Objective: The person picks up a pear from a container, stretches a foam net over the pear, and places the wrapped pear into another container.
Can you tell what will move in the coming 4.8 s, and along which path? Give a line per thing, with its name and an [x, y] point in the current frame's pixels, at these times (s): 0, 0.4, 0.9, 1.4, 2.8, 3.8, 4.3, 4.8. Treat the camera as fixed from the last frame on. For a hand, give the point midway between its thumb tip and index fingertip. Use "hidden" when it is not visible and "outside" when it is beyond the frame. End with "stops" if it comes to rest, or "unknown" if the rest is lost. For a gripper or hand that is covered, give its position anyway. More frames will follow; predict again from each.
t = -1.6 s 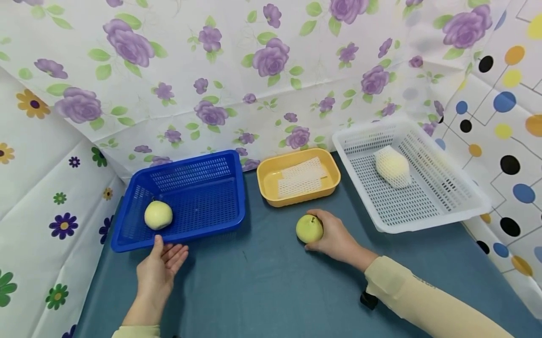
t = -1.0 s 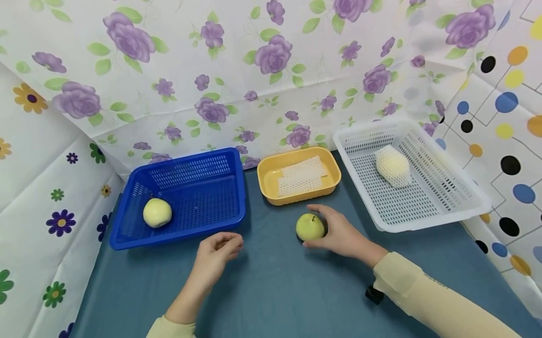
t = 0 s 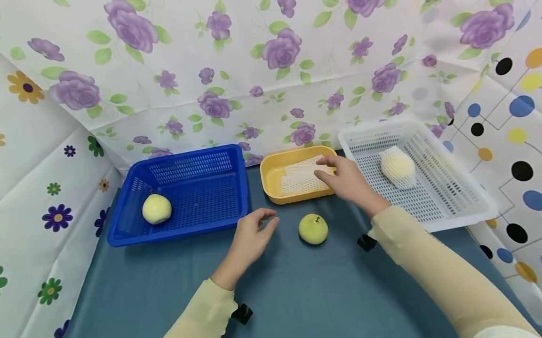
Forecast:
white foam net sleeve: [305, 174] [304, 174] [302, 175] [296, 166] [302, 180] [304, 185] [304, 184] [294, 179]
left hand: [276, 215] [281, 214] [281, 214] [285, 203] [286, 189] [286, 189] [282, 189] [295, 192]
right hand: [310, 169] [308, 173] [309, 177] [306, 169] [310, 192] [310, 180] [316, 180] [312, 183]

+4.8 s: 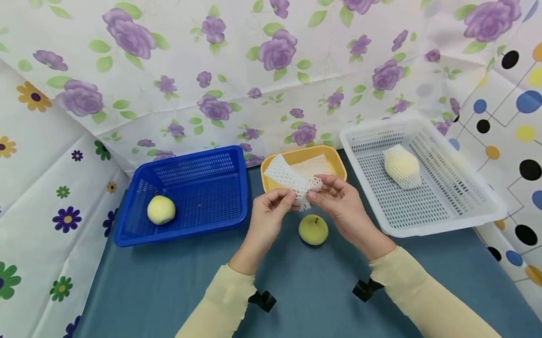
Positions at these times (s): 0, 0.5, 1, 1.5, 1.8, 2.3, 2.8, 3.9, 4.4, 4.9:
white foam net sleeve: [291, 180] [300, 183] [311, 188] [313, 203] [312, 202] [310, 194] [311, 197] [285, 181] stops
left hand: [292, 194] [283, 190] [285, 190] [287, 197] [283, 196] [283, 199] [292, 208] [273, 191] stops
right hand: [310, 184] [320, 181] [320, 180] [314, 177] [314, 177] [312, 188] [310, 189] [327, 193] [328, 211] [314, 225]

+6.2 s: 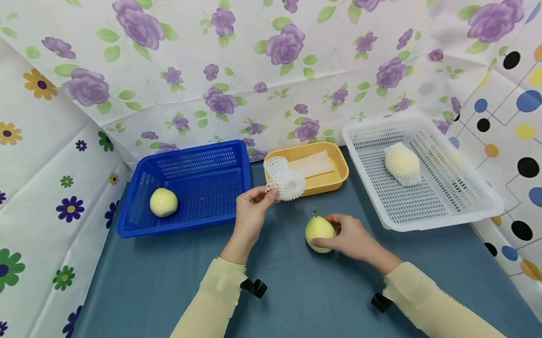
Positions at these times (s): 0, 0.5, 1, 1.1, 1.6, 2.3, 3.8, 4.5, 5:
yellow-green pear: [319, 234] [319, 245] [321, 239] [321, 240] [317, 245] stops
white foam net sleeve: [285, 178] [285, 178] [284, 178] [284, 178] [285, 181] [284, 184] [304, 204] [309, 212] [312, 216]
left hand: [274, 189] [274, 189] [274, 189] [274, 190] [274, 191] [274, 195] [300, 219] [304, 232] [302, 236]
right hand: [312, 230] [314, 244] [316, 241] [316, 240] [314, 234] [313, 234] [308, 205] [314, 219] [319, 238]

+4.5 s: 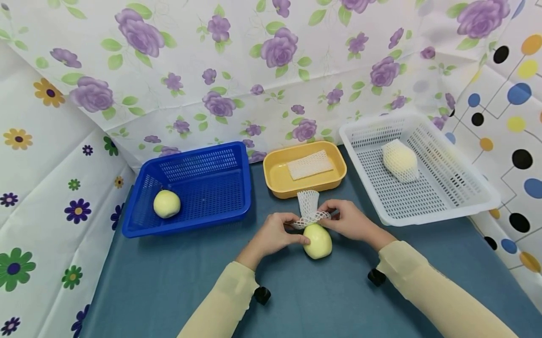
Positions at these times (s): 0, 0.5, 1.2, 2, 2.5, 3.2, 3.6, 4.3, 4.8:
yellow-green pear: [317, 241] [316, 242] [314, 239] [312, 235] [313, 215] [306, 190] [304, 186] stops
white foam net sleeve: [308, 209] [310, 214] [308, 214] [309, 212] [310, 194] [303, 171] [302, 168] [299, 168] [300, 172]
left hand: [303, 229] [301, 233] [298, 231] [298, 232] [301, 214] [294, 191] [292, 187] stops
right hand: [313, 217] [318, 234] [316, 237] [310, 232] [312, 214] [308, 189] [308, 186] stops

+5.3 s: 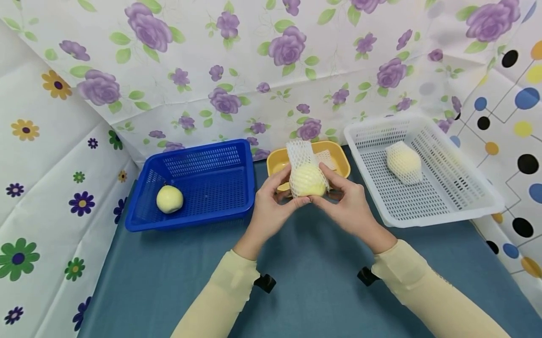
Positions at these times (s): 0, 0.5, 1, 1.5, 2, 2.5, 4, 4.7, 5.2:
yellow-green pear: [307, 181] [305, 181] [305, 179] [305, 178] [303, 177] [304, 175] [303, 173] [298, 178] [295, 180]
white foam net sleeve: [305, 169] [304, 170] [304, 170] [303, 171] [303, 171] [304, 172] [304, 173] [298, 180] [295, 182]

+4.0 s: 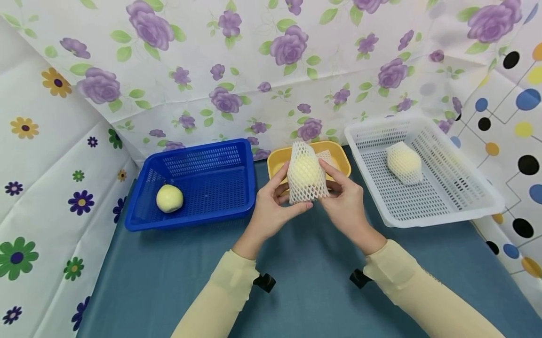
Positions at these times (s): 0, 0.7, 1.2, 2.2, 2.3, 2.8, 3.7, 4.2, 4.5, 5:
yellow-green pear: [305, 173] [299, 178] [296, 180] [302, 176] [302, 176] [303, 179] [322, 162] [383, 128] [393, 140] [386, 156]
white foam net sleeve: [306, 173] [299, 180] [296, 182] [302, 178] [302, 178] [303, 181] [322, 164] [383, 130] [393, 141] [385, 155]
left hand: [294, 181] [291, 172] [289, 174] [286, 173] [285, 173] [284, 176] [287, 178] [281, 181] [281, 184] [282, 188]
right hand: [314, 175] [307, 182] [308, 179] [314, 171] [311, 172] [304, 177] [320, 160] [377, 131] [389, 139] [382, 158]

